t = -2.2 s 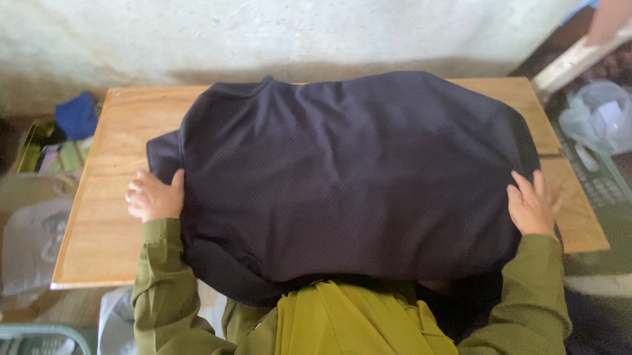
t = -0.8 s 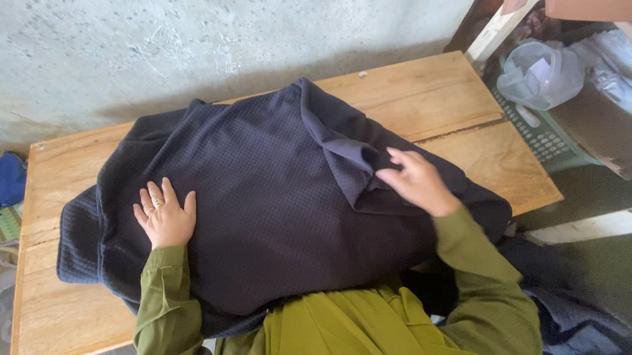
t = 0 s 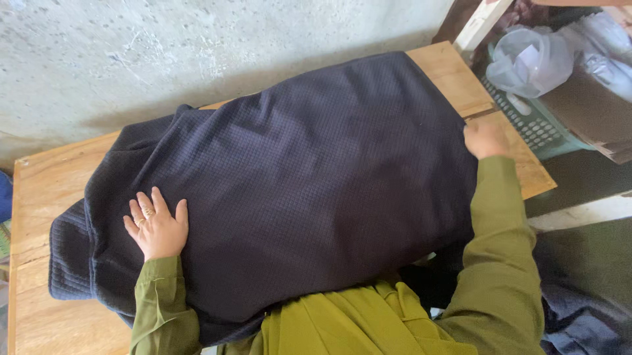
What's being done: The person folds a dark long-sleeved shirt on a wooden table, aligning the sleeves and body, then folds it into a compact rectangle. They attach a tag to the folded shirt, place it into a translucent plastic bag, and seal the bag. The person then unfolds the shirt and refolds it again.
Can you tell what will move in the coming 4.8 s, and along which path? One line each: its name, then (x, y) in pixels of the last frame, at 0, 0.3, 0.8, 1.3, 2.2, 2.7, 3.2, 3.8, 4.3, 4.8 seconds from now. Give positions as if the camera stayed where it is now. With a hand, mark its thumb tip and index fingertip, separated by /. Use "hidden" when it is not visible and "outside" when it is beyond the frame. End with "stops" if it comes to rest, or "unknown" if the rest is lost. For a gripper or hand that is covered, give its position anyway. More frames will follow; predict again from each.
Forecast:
dark navy long-sleeved shirt: (286, 192) (284, 190) (279, 195) (280, 202) (286, 198) (281, 192) (278, 193) (283, 197) (284, 196) (291, 204)
left hand: (183, 202)/(151, 189) (183, 201)/(151, 188) (183, 201)/(150, 187) (181, 200)/(149, 187) (181, 201)/(148, 187) (178, 201)/(146, 188) (176, 202)/(144, 189) (127, 292)/(77, 311) (132, 310)/(118, 317) (170, 259)/(154, 240)
right hand: (466, 122)/(473, 119) (429, 138)/(428, 142) (450, 119)/(458, 119) (436, 102)/(448, 92) (387, 77)/(392, 77) (350, 96)/(356, 101) (432, 60)/(431, 48) (480, 197)/(486, 194) (486, 207)/(487, 209) (473, 160)/(481, 154)

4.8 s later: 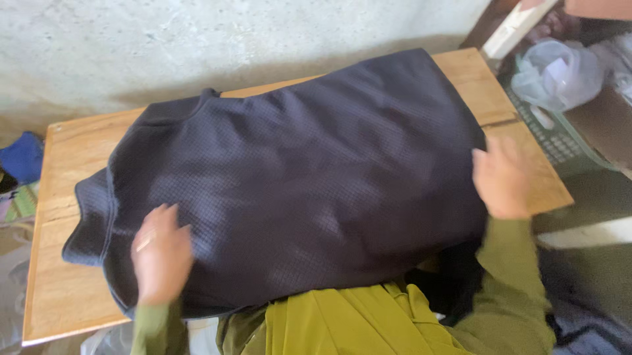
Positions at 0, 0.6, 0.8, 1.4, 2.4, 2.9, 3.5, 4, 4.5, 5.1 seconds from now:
dark navy long-sleeved shirt: (301, 187) (306, 186) (303, 183) (312, 185) (313, 189) (303, 163) (304, 160) (311, 158) (300, 160) (305, 156)
left hand: (182, 232)/(169, 213) (154, 188)/(125, 173) (147, 192)/(119, 178) (147, 301)/(136, 302) (164, 337)/(178, 315) (141, 213)/(169, 204) (163, 257)/(132, 250) (157, 234)/(137, 227) (154, 237)/(137, 237) (295, 203)/(292, 202)
right hand: (481, 156)/(488, 151) (434, 124)/(449, 106) (435, 126)/(451, 106) (453, 164)/(471, 147) (545, 235)/(556, 215) (495, 117)/(511, 126) (370, 250)/(361, 247) (286, 300)/(274, 291) (362, 194)/(359, 183) (376, 161)/(378, 149)

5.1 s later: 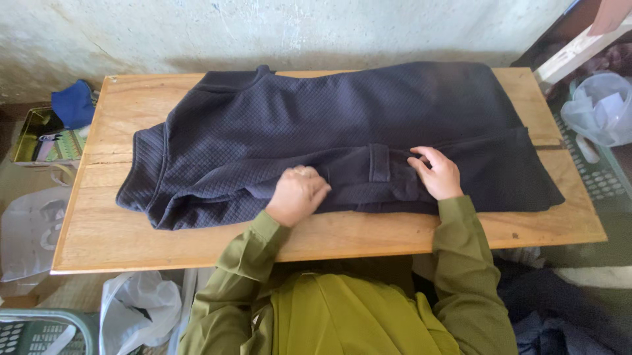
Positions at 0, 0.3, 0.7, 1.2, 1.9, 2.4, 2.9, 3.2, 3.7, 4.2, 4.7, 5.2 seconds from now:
dark navy long-sleeved shirt: (341, 143) (339, 137) (341, 144) (341, 146) (344, 142) (342, 144) (337, 148) (348, 169) (353, 165) (348, 166) (351, 177) (346, 190)
left hand: (324, 186)/(321, 184) (324, 179)/(320, 165) (315, 181)/(313, 178) (175, 200)/(163, 176) (167, 189)/(168, 179) (162, 191)/(163, 181) (156, 207)/(155, 204) (165, 218)/(161, 217) (185, 134)/(174, 139) (202, 100)/(203, 101) (181, 148)/(185, 136) (183, 150)/(191, 137)
right hand: (409, 162)/(414, 150) (412, 158)/(415, 147) (413, 158)/(414, 148) (421, 169)/(418, 154) (463, 170)/(452, 166) (465, 134)/(466, 134) (485, 162)/(504, 151) (508, 180)/(536, 166) (417, 116)/(426, 93) (433, 98)/(428, 89) (530, 184)/(531, 185) (482, 201)/(484, 182)

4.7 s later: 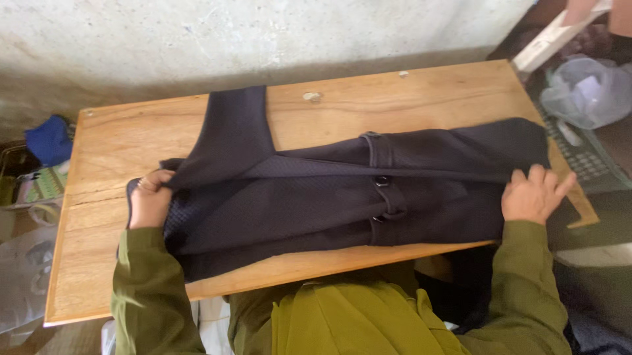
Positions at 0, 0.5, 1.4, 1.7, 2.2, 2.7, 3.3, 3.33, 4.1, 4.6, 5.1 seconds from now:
dark navy long-sleeved shirt: (346, 197) (342, 208) (342, 207) (332, 211) (343, 199) (336, 207) (343, 204) (343, 204) (345, 206) (351, 205) (338, 206)
left hand: (170, 188)/(173, 176) (172, 188)/(179, 175) (173, 184)/(177, 170) (171, 184)/(177, 173) (173, 186)/(174, 179) (173, 195)/(184, 190) (199, 180)/(184, 183) (202, 182)/(184, 183) (310, 219)/(274, 179) (229, 185)/(193, 173) (231, 181)/(190, 166)
right hand: (520, 183)/(522, 183) (477, 208)/(476, 189) (288, 140)/(288, 140) (250, 145)/(252, 143) (277, 230)/(274, 225) (321, 147)/(318, 145) (452, 169)/(457, 155) (452, 170)/(459, 155) (391, 176)/(400, 152) (286, 208)/(284, 203) (532, 185)/(527, 190)

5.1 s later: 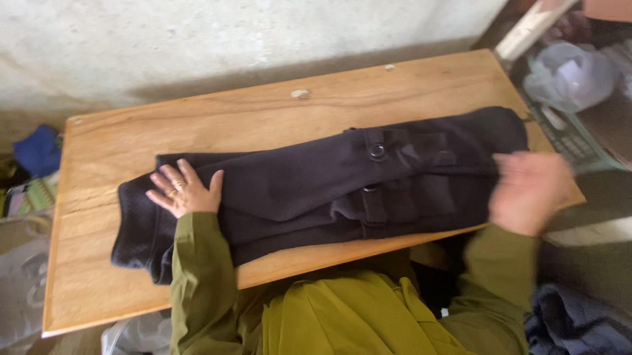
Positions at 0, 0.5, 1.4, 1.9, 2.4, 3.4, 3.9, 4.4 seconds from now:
dark navy long-sleeved shirt: (331, 192) (338, 192) (328, 190) (337, 189) (333, 188) (333, 194) (328, 201) (280, 207)
left hand: (223, 170)/(181, 156) (328, 191)/(335, 170) (401, 201)/(406, 171) (445, 174)/(448, 170) (451, 178)/(443, 149) (444, 185)/(436, 155) (370, 211)/(374, 198) (308, 195)/(300, 180)
right hand: (517, 160)/(512, 166) (444, 152)/(451, 153) (563, 186)/(551, 193) (527, 174)/(523, 164) (509, 123)/(514, 130) (516, 148)/(533, 143) (471, 169)/(478, 143) (366, 175)/(364, 166)

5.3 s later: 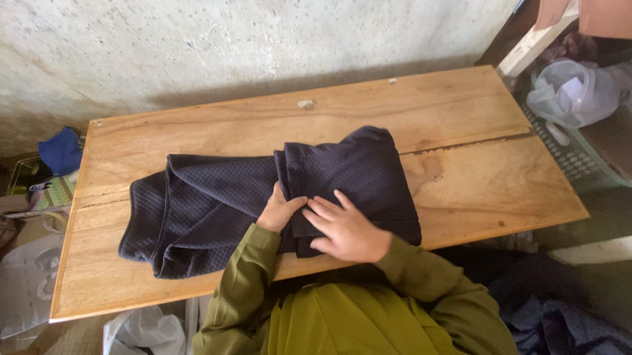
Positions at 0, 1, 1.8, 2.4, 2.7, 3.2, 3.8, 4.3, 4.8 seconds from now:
dark navy long-sleeved shirt: (281, 202) (280, 201) (280, 202) (289, 188) (199, 196) (261, 203) (349, 148) (345, 189) (350, 175)
left hand: (305, 197)/(296, 179) (307, 195)/(296, 175) (297, 193)/(272, 174) (319, 201)/(305, 178) (261, 203)/(273, 190) (308, 268)/(318, 261) (253, 138)/(290, 133) (281, 155)/(283, 157) (287, 127)/(280, 128)
right hand: (317, 237)/(309, 211) (387, 124)/(381, 129) (392, 132)/(393, 133) (382, 181)/(383, 142) (259, 195)/(246, 166) (312, 174)/(303, 174) (337, 218)/(311, 198) (386, 139)/(394, 142) (402, 124)/(396, 124)

